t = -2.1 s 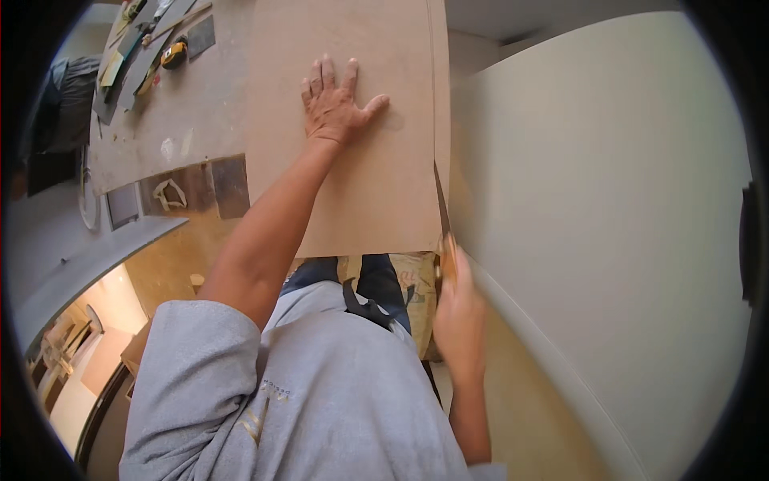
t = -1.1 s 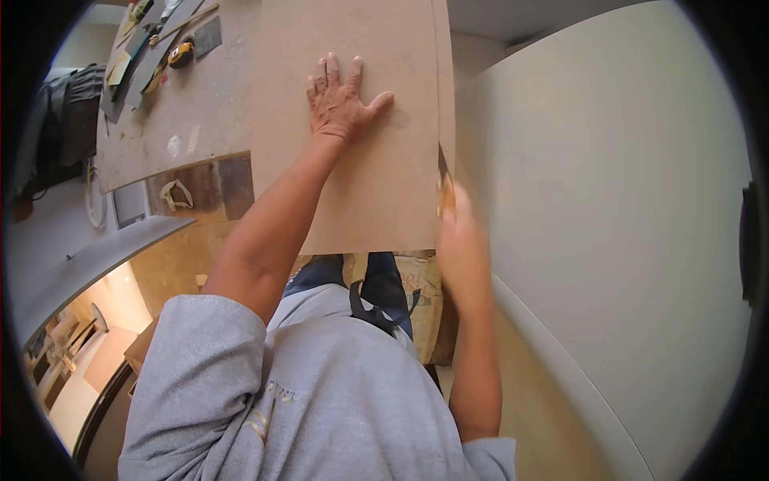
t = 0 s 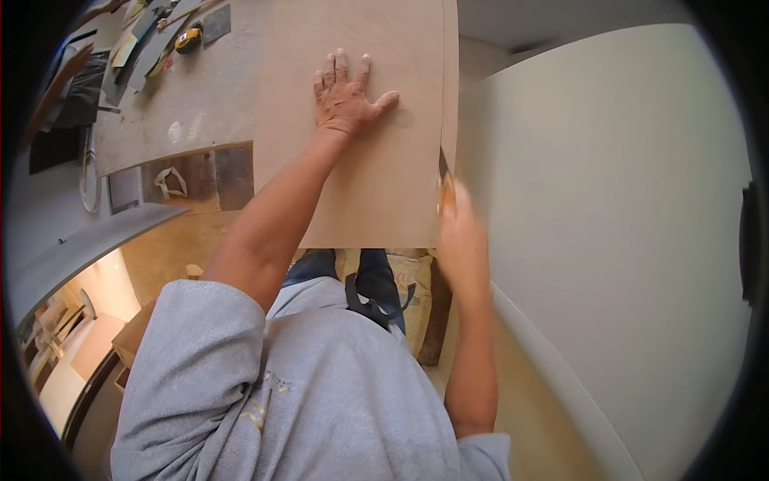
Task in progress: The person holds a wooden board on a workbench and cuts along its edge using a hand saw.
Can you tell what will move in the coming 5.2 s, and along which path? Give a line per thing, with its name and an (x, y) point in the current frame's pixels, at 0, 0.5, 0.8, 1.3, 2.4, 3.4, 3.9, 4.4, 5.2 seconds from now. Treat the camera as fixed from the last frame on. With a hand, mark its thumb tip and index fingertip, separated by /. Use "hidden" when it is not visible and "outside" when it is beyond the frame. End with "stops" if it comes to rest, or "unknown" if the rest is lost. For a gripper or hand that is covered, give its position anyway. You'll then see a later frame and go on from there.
hand saw with orange handle: (447, 183) (451, 164) (454, 251) (453, 276) (454, 281) (448, 239) (453, 165) (451, 165) (452, 241)
right hand: (450, 207)/(456, 181) (454, 178)/(461, 159) (454, 286)/(466, 255) (452, 316)/(466, 281) (451, 309)/(461, 279) (446, 274)/(457, 241) (453, 186)/(464, 160) (454, 181)/(460, 163) (455, 288)/(466, 254)

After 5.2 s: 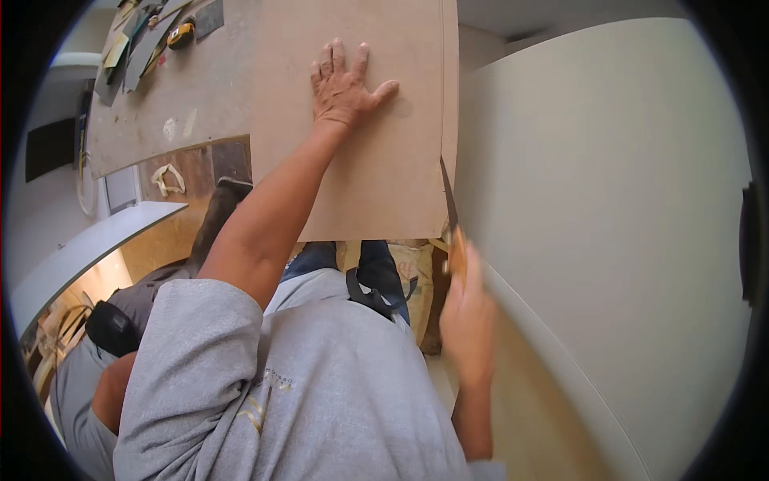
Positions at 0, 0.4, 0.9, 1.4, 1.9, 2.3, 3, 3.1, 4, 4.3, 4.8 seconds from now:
hand saw with orange handle: (455, 233) (453, 147) (454, 153) (458, 160) (449, 195) (452, 264) (449, 208) (454, 158) (445, 175) stops
right hand: (459, 280)/(469, 246) (458, 162)/(463, 140) (457, 168)/(466, 147) (454, 188)/(462, 160) (443, 236)/(453, 204) (450, 312)/(465, 278) (445, 246)/(455, 217) (452, 178)/(457, 157) (468, 168)/(470, 140) (472, 157)/(474, 132) (475, 164)/(480, 138)

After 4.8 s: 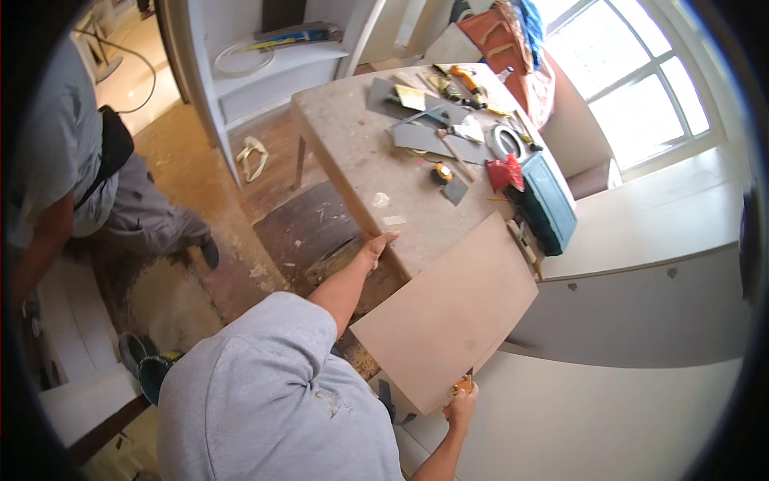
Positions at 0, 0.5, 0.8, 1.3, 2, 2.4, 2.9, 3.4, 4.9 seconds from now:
left hand: (402, 230)/(387, 236) (344, 262)/(328, 245) (223, 343)/(207, 325) (245, 343)/(225, 328) (251, 387)/(242, 386) (242, 407)/(235, 410) (208, 352)/(199, 346) (224, 391)/(218, 390) (223, 387)/(217, 385)
right hand: (461, 389)/(470, 379) (497, 367)/(486, 370) (508, 327)/(487, 321) (495, 317)/(479, 304) (460, 262)/(463, 248) (429, 266)/(451, 260) (432, 280)/(459, 266) (429, 280)/(457, 269) (424, 273)/(453, 263)

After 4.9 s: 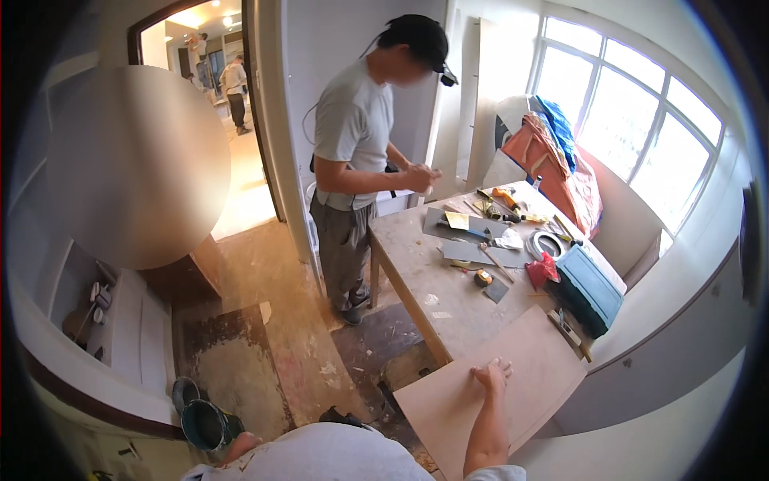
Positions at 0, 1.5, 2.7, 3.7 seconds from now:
left hand: (264, 442)/(259, 440) (245, 395)/(241, 390) (278, 297)/(278, 300) (413, 237)/(406, 225)
right hand: (472, 365)/(501, 357) (478, 367)/(514, 364) (495, 364)/(514, 382) unknown

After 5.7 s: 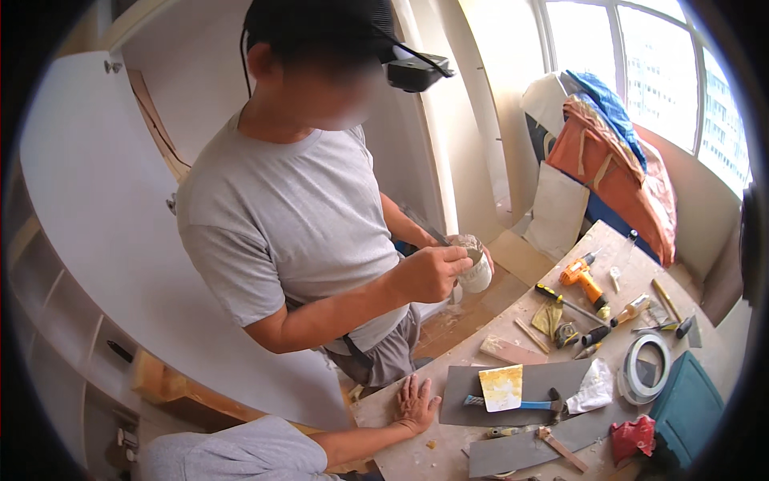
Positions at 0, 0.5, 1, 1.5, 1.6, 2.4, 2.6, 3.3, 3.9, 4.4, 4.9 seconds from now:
left hand: (439, 396)/(428, 376) (446, 397)/(434, 377) (450, 397)/(437, 377) (447, 398)/(433, 378) (446, 397)/(432, 376) (450, 391)/(436, 372) (429, 389)/(420, 371) (303, 477)/(298, 478) (337, 439)/(334, 442) (313, 461)/(314, 460) (326, 442)/(326, 443)

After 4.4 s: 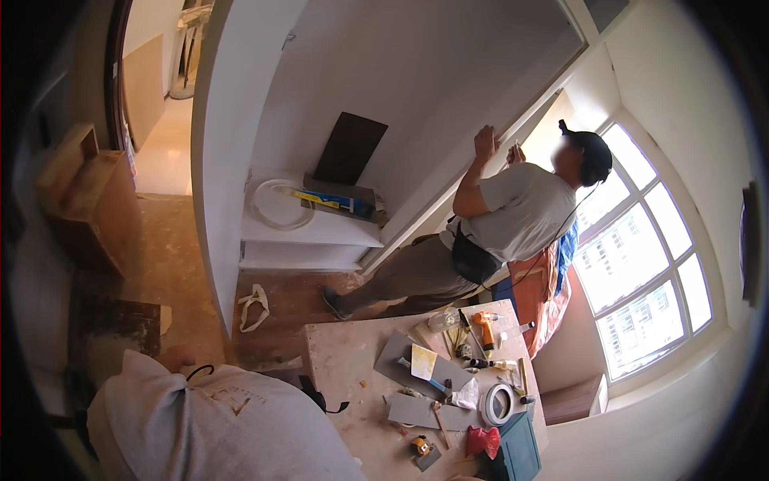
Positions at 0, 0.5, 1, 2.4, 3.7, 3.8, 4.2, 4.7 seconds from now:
left hand: (195, 358)/(192, 356) (219, 343)/(215, 343) (200, 344)/(198, 341) (210, 346)/(202, 344) stops

